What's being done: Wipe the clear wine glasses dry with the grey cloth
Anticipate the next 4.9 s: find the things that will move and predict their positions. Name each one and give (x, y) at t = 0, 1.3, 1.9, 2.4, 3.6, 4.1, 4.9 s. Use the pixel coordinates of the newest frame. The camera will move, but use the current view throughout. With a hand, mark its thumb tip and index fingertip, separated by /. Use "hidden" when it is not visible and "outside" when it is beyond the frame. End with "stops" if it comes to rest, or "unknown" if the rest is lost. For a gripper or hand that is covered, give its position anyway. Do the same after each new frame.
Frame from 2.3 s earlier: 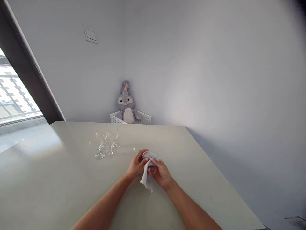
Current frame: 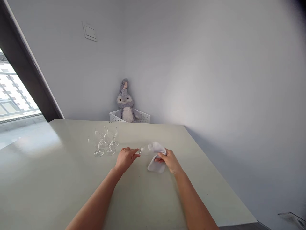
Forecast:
grey cloth: (156, 158) (145, 154) (140, 164) (136, 184) stops
clear wine glass: (145, 149) (152, 150) (129, 137) (153, 151) (175, 133) stops
clear wine glass: (109, 142) (109, 142) (109, 142) (109, 142) (109, 142) (109, 142) (134, 142)
left hand: (139, 154)/(139, 152) (143, 156)/(146, 149) (130, 146)/(133, 146) (146, 158)/(148, 158) (139, 155)/(142, 151) (135, 151)/(135, 147) (126, 144)/(136, 144)
right hand: (158, 153)/(156, 151) (148, 156)/(143, 153) (136, 176)/(131, 167) (145, 160)/(145, 155) (172, 138)/(174, 136) (125, 143)/(124, 137) (136, 146)/(135, 147)

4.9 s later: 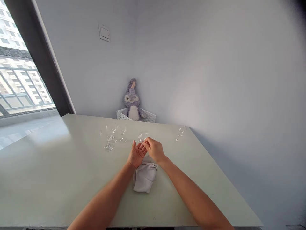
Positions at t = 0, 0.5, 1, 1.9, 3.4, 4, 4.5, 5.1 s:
grey cloth: (145, 177) (145, 171) (168, 170) (150, 162) (151, 163) (153, 163) (151, 162) (156, 164)
clear wine glass: (142, 139) (142, 142) (144, 144) (150, 147) hidden (152, 150) stops
left hand: (136, 140)/(144, 141) (136, 141)/(141, 140) (139, 142)/(143, 141) (148, 148)/(151, 142) unknown
right hand: (145, 142)/(144, 143) (138, 189)/(141, 183) (178, 152)/(176, 158) (156, 151)/(152, 152) (155, 155)/(152, 155) (157, 152)/(154, 154) (158, 151)/(154, 153) (158, 153)/(157, 153)

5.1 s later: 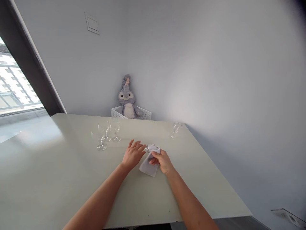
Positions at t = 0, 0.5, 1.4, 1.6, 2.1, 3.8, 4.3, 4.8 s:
grey cloth: (150, 162) (167, 146) (149, 139) (145, 139) (143, 147) (144, 174) stops
clear wine glass: (148, 149) (148, 145) (142, 145) (141, 140) (137, 142) (181, 136) (181, 133) (181, 130)
left hand: (143, 151)/(147, 147) (142, 150)/(143, 152) (143, 149)/(143, 148) (140, 148)/(141, 147) (140, 145)/(142, 143) (149, 161)/(152, 152) (149, 160)/(151, 153) (141, 146)/(142, 144)
right hand: (152, 151)/(151, 152) (169, 148)/(167, 147) (156, 138)/(151, 137) (146, 144)/(141, 143) (143, 149)/(140, 149) (176, 139)/(174, 140) unknown

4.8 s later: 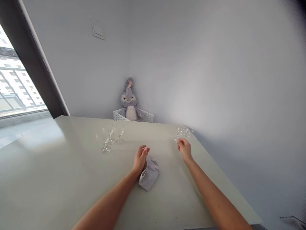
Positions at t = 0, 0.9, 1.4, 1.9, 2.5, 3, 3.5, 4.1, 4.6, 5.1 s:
grey cloth: (149, 174) (147, 164) (155, 159) (148, 168) (146, 165) (145, 170) (144, 171) (150, 170) (164, 148) (156, 154)
clear wine glass: (120, 134) (121, 136) (142, 146) (148, 150) (148, 151) (148, 153) (148, 155) (149, 153) (146, 145) (150, 152)
left hand: (146, 149)/(147, 147) (114, 133)/(118, 132) (143, 148)/(141, 141) (148, 153)/(149, 144) (146, 152)/(150, 147) (144, 150)/(148, 148) (144, 150)/(148, 154) (144, 155)/(145, 153) (139, 151)/(140, 150) (150, 162)/(149, 161)
right hand: (179, 140)/(177, 141) (151, 161)/(150, 166) (159, 147)/(154, 146) (151, 155)/(149, 158) (154, 153)/(150, 159) (148, 161)/(146, 161) (145, 166)/(144, 164) (154, 155)/(151, 159) (166, 149)/(163, 144) (158, 153)/(154, 152)

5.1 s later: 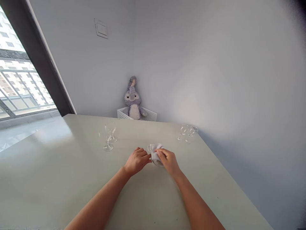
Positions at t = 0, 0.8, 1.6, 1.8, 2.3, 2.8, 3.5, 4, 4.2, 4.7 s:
grey cloth: (156, 153) (154, 152) (146, 158) (140, 157) (157, 153) (153, 161) (145, 180) stops
clear wine glass: (151, 151) (152, 147) (131, 144) (129, 144) (141, 144) (148, 157) (126, 140) (152, 151) (162, 143) (174, 132)
left hand: (151, 161)/(150, 160) (150, 155)/(148, 145) (137, 146)/(136, 143) (131, 142)/(130, 141) (142, 149)/(138, 139) (142, 158)/(150, 148) (133, 141)/(128, 136) (154, 159)/(150, 147) (150, 155)/(147, 146) (149, 156)/(151, 154)
right hand: (158, 152)/(155, 151) (156, 153)/(152, 149) (147, 165)/(144, 155) (142, 171)/(137, 161) (167, 148)/(164, 150) (151, 163)/(148, 163) (150, 168)/(144, 163) (148, 160)/(146, 162) (156, 149)/(155, 149) (171, 137)/(170, 137)

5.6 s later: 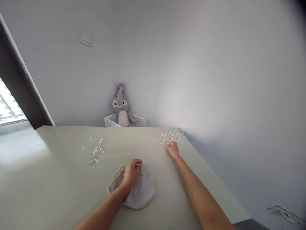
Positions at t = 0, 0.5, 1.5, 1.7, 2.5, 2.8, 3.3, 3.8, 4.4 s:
grey cloth: (138, 190) (138, 190) (141, 165) (134, 164) (132, 171) (139, 164) (138, 166) (133, 171) (135, 169)
clear wine glass: (91, 151) (91, 151) (122, 149) (130, 153) (132, 159) (136, 155) (136, 157) (133, 160) (133, 161)
left hand: (140, 165)/(142, 164) (119, 157)/(117, 154) (118, 149)/(119, 149) (129, 152)/(130, 148) (133, 156)/(136, 153) (137, 159)/(136, 149) (137, 155)/(138, 153) (131, 153)/(135, 154) (131, 155)/(136, 154)
right hand: (169, 147)/(167, 143) (142, 167)/(137, 167) (147, 153)/(144, 159) (137, 159)/(133, 157) (137, 165)/(134, 164) (143, 158)/(141, 157) (143, 158)/(140, 159) (134, 171)/(134, 169) (135, 168)/(134, 165)

